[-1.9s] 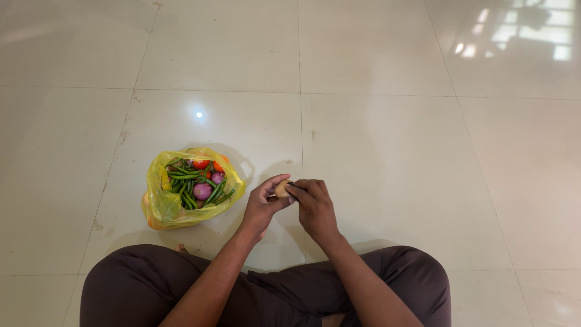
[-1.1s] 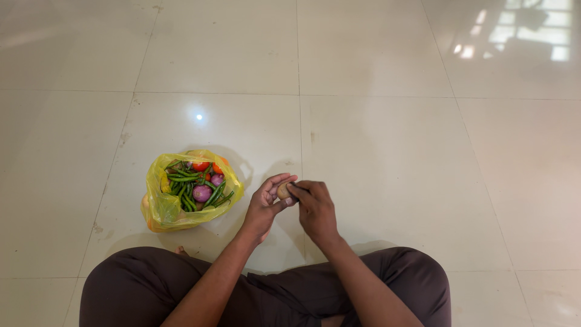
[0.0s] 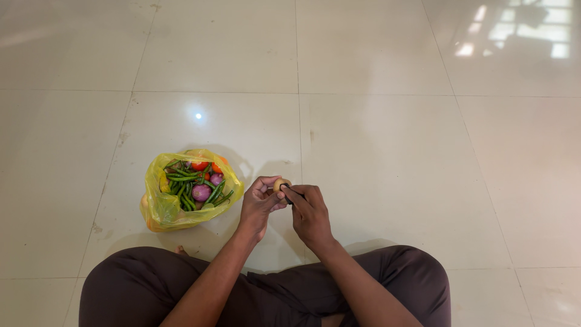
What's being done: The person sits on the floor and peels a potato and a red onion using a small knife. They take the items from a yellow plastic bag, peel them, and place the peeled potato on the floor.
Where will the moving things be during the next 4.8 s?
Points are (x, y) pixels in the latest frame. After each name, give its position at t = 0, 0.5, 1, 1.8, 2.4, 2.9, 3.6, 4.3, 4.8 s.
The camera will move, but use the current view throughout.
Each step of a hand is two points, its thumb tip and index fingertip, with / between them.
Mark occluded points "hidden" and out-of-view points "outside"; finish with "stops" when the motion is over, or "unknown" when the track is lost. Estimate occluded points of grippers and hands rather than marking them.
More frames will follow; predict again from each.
small brown potato: (281, 187) (287, 193) (287, 195) (288, 191) (293, 194) (291, 193) (290, 190) stops
small black cloth: (287, 193) hidden hidden (301, 191) (304, 189) (299, 186) (302, 190) (303, 193) (297, 194)
left hand: (284, 192)/(280, 180) (291, 203)/(284, 178) (291, 205)/(286, 180) (285, 193)/(288, 178) (289, 199)/(291, 179) (284, 196)/(288, 177) (288, 199)/(290, 178) stops
right hand: (294, 199)/(284, 187) (300, 194)/(291, 179) (299, 196)/(290, 181) (305, 191)/(294, 177) (308, 192)/(297, 179) (305, 193)/(294, 181) (304, 191)/(294, 177) (305, 192)/(297, 177) (300, 196)/(292, 185)

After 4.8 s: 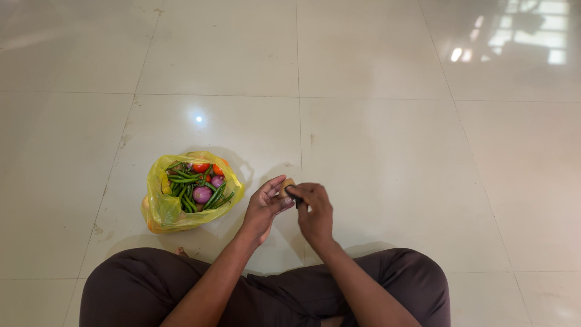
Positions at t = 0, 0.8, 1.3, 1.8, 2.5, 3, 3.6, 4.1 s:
small brown potato: (288, 188) (287, 194) (287, 198) (286, 197) (286, 191) (292, 197) (290, 200) (284, 186)
left hand: (290, 199)/(286, 178) (290, 209)/(288, 183) (292, 207)/(290, 186) (293, 208)/(290, 186) (290, 203)/(286, 181) (292, 206)/(291, 184) (294, 214)/(284, 181) (286, 199)/(281, 177)

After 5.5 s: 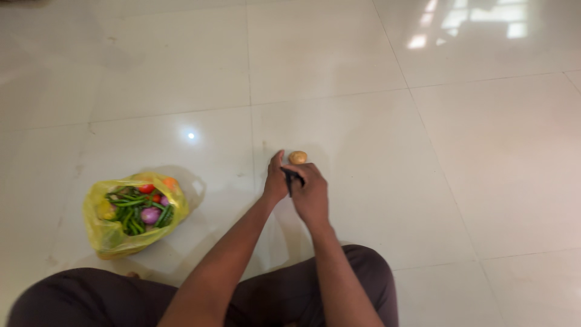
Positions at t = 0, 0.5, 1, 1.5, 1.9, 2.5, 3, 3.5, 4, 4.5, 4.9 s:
red onion: (151, 215) (151, 215) (163, 209) (173, 205) (157, 198) (225, 201) (238, 195) (241, 198) (242, 201) (238, 202) (237, 200)
small black cloth: (291, 178) (283, 191) (272, 199) (271, 198) (269, 197) (267, 191) (244, 202) (257, 196) (262, 197) (250, 202) (243, 203)
left hand: (296, 171)/(283, 149) (154, 201)/(154, 199) (174, 201)/(168, 195) (180, 204)/(169, 188) (171, 205)/(144, 184) (219, 196)/(230, 185) (239, 199)/(242, 183) (243, 207)/(246, 187) stops
right hand: (298, 182)/(287, 167) (285, 191)/(275, 185) (277, 200)/(266, 195) (276, 201)/(263, 195) (275, 200)/(263, 195) (267, 190)/(264, 174) (254, 206)/(240, 195) (259, 197)/(249, 185) (260, 195)/(250, 184) (256, 204)/(241, 192) (252, 207)/(237, 196)

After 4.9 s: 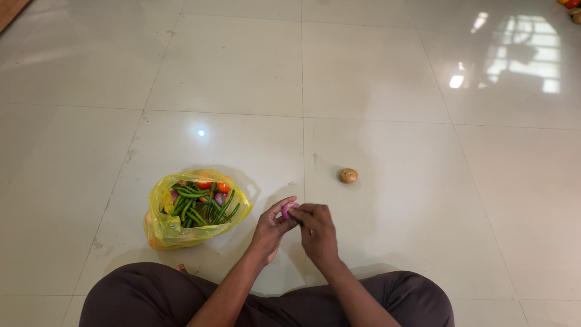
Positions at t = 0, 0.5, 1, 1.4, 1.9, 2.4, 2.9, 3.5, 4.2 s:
small black cloth: (299, 215) (309, 210) (308, 211) (300, 211) (311, 215) (312, 207) stops
right hand: (305, 219)/(294, 208) (313, 210)/(304, 197) (312, 212)/(302, 200) (305, 218)/(294, 207) (311, 214)/(303, 204) (316, 209)/(308, 196) stops

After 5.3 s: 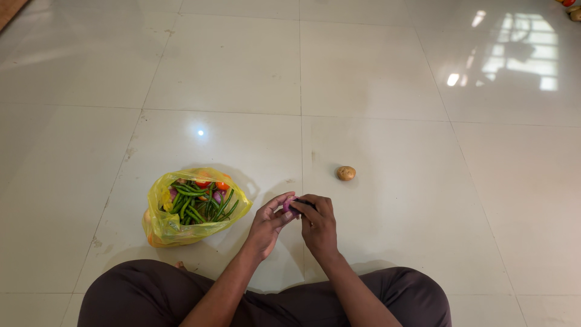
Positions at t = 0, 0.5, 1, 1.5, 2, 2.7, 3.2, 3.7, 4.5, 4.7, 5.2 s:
red onion: (291, 205) (290, 207) (294, 208) (292, 211) (299, 219) hidden hidden (305, 230) (307, 225) (308, 223) (286, 212)
small black cloth: (302, 205) (299, 208) (309, 207) (306, 207) hidden hidden hidden hidden hidden hidden (293, 212)
left hand: (293, 213)/(294, 195) (295, 215)/(293, 196) (289, 212)/(293, 193) (294, 215)/(293, 197) (294, 225)/(290, 210) (315, 312)/(292, 318) (338, 306)/(314, 310) outside outside/(261, 326) (292, 255)/(281, 257) (288, 213)/(291, 202)
right hand: (304, 212)/(294, 202) (304, 213)/(296, 203) (309, 207)/(303, 195) (305, 209)/(298, 200) (297, 230)/(299, 209) (302, 246)/(306, 217) (299, 241)/(305, 214) (302, 239)/(305, 220) (302, 234)/(306, 208) (301, 230)/(307, 211) (283, 225)/(290, 198)

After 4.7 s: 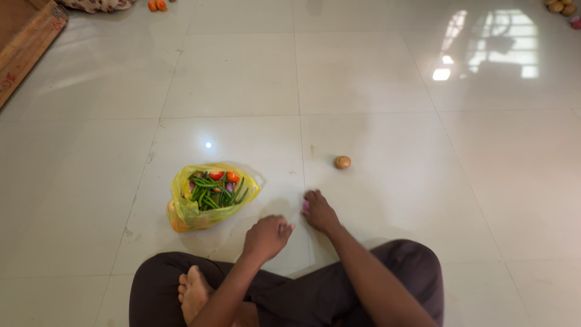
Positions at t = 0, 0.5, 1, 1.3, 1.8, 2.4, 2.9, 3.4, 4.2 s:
red onion: (308, 206) (286, 190) (284, 186) (289, 191) (285, 197) (287, 188) stops
small black cloth: hidden (292, 189) (306, 187) (295, 191) (307, 189) (297, 185) (302, 189) (296, 186) (295, 186)
left hand: (292, 227)/(283, 231) (288, 190)/(290, 183) (284, 186)/(286, 181) (284, 190)/(288, 183) (284, 194)/(289, 187) (284, 190)/(286, 181) (282, 189)/(287, 182) stops
right hand: (301, 213)/(306, 196) (284, 201)/(289, 177) (304, 187)/(304, 177) (301, 196)/(291, 184) (306, 185)/(306, 180) (301, 188)/(295, 178) (301, 188)/(300, 184) (302, 190)/(291, 178) (301, 191)/(290, 181)

